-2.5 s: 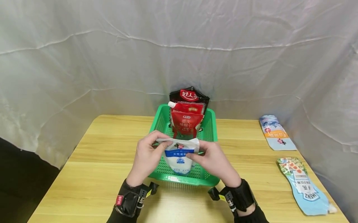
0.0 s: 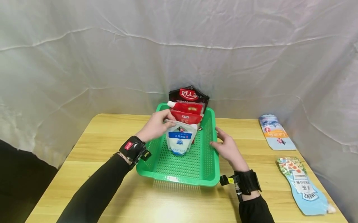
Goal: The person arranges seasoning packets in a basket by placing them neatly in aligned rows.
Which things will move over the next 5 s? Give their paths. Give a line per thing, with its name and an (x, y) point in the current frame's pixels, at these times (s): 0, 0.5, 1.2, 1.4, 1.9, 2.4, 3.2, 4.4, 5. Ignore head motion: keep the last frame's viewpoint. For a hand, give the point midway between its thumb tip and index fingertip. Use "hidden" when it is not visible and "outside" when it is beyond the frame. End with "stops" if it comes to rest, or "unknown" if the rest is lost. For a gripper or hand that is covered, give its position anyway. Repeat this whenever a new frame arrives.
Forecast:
light blue salt pouch with orange band: (276, 133) (276, 133) (276, 133) (276, 133) (276, 133) (276, 133) (271, 129) (265, 135) (258, 136)
left hand: (176, 123) (171, 120) (185, 165) (190, 176) (193, 185) stops
right hand: (215, 134) (215, 134) (215, 133) (216, 133) (220, 132) (255, 118) (276, 129) (273, 131) (265, 128)

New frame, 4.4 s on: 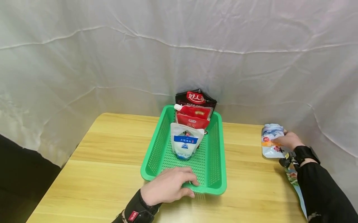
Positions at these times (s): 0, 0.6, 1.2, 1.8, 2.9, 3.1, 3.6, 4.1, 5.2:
light blue salt pouch with orange band: (272, 142) (265, 143) (255, 138) (242, 135) (219, 144) (215, 146) (205, 156) (196, 163) (188, 151)
left hand: (198, 192) (198, 192) (198, 193) (198, 193) (193, 172) (186, 152) (185, 134) (186, 137) (175, 131)
right hand: (280, 138) (273, 135) (263, 128) (250, 125) (226, 133) (223, 134) (210, 140) (200, 146) (199, 145)

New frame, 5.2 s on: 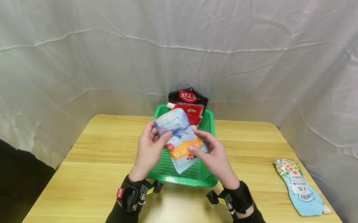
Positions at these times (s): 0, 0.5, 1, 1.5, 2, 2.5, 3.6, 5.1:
light blue salt pouch with orange band: (180, 142) (181, 142) (187, 148) (188, 154) (186, 152) (185, 139) (187, 137) (188, 139)
left hand: (168, 127) (168, 127) (170, 133) (177, 140) (174, 138) (166, 130) (169, 133) (174, 138)
right hand: (192, 140) (193, 144) (198, 147) (197, 153) (197, 149) (206, 131) (206, 135) (210, 132)

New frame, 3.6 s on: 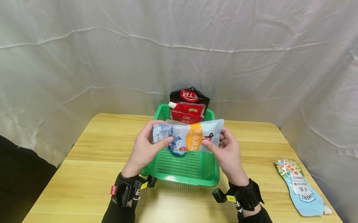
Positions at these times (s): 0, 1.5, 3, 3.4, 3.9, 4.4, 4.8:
light blue salt pouch with orange band: (189, 137) (189, 138) (193, 133) (191, 137) (187, 147) (185, 152) (184, 155)
left hand: (171, 132) (176, 137) (180, 137) (180, 137) (178, 136) (177, 137) (179, 140)
right hand: (208, 135) (211, 132) (209, 133) (206, 137) (197, 142) (194, 147) (194, 150)

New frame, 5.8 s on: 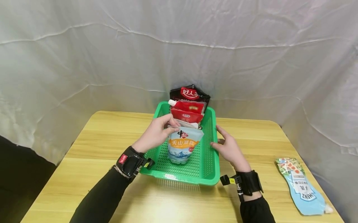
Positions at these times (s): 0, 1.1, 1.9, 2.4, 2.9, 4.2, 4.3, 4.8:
light blue Heinz dressing pouch: (300, 185) (300, 185) (300, 185) (300, 185) (298, 184) (263, 167) (259, 163) (236, 146)
left hand: (177, 129) (174, 132) (175, 161) (180, 179) stops
right hand: (215, 134) (215, 134) (250, 129) (277, 151) (292, 163) (267, 140) (265, 136) (251, 120)

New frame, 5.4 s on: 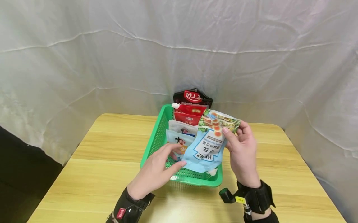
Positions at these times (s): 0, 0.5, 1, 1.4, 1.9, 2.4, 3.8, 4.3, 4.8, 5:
light blue Heinz dressing pouch: (209, 143) (197, 144) (191, 142) (184, 153) (184, 154) (184, 146) (184, 149) (185, 156) stops
left hand: (186, 155) (188, 147) (181, 146) (175, 151) (175, 151) (166, 137) (172, 144) (178, 150) (176, 146) (176, 145)
right hand: (229, 124) (217, 129) (213, 129) (204, 140) (203, 146) (208, 138) (199, 142) (186, 152) stops

